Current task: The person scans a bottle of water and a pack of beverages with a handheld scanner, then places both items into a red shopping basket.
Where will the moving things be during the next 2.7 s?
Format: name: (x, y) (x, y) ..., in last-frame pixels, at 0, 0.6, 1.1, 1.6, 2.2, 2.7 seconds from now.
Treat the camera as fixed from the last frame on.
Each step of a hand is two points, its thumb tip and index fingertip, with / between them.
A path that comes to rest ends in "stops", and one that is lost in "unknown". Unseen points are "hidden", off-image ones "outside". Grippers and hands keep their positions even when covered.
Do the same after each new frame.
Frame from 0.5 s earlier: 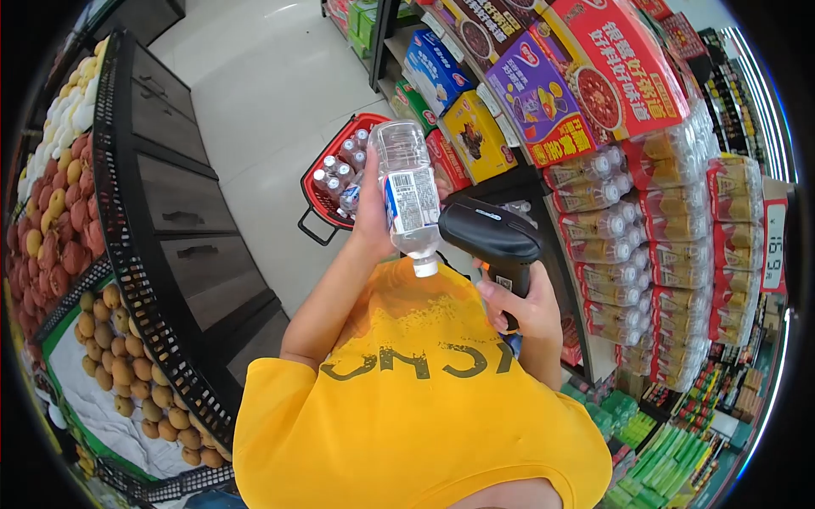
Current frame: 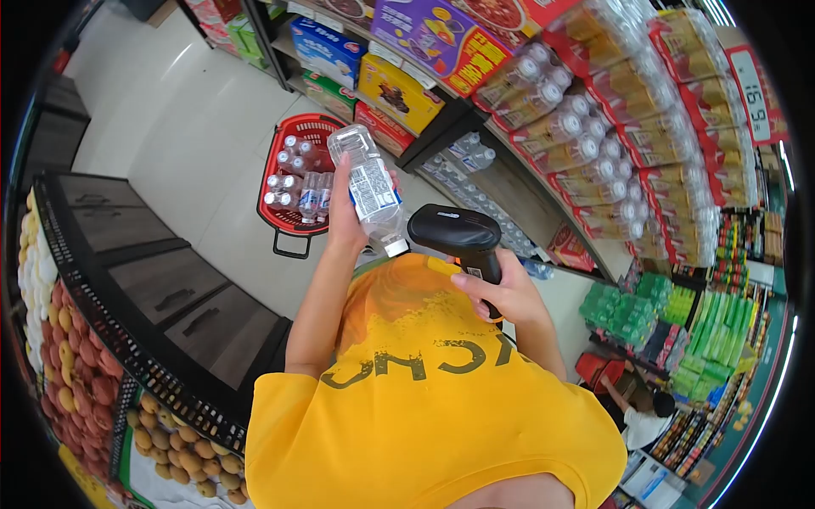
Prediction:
clear water bottle: (369, 188) (465, 210) (484, 182) hidden hidden hidden
black handheld barcode scanner: (461, 242) (549, 240) (580, 258) (583, 259) (570, 255) (518, 227)
left hand: (338, 156)/(378, 162) (453, 182)/(473, 193) (473, 173)/(484, 168) (473, 160)/(484, 153) (458, 196)/(454, 206) (364, 300)/(367, 306)
right hand: (457, 281)/(455, 266) (549, 264)/(542, 258) (579, 272)/(576, 270) (582, 271)/(578, 270) (567, 269)/(564, 266) (516, 248)/(516, 242)

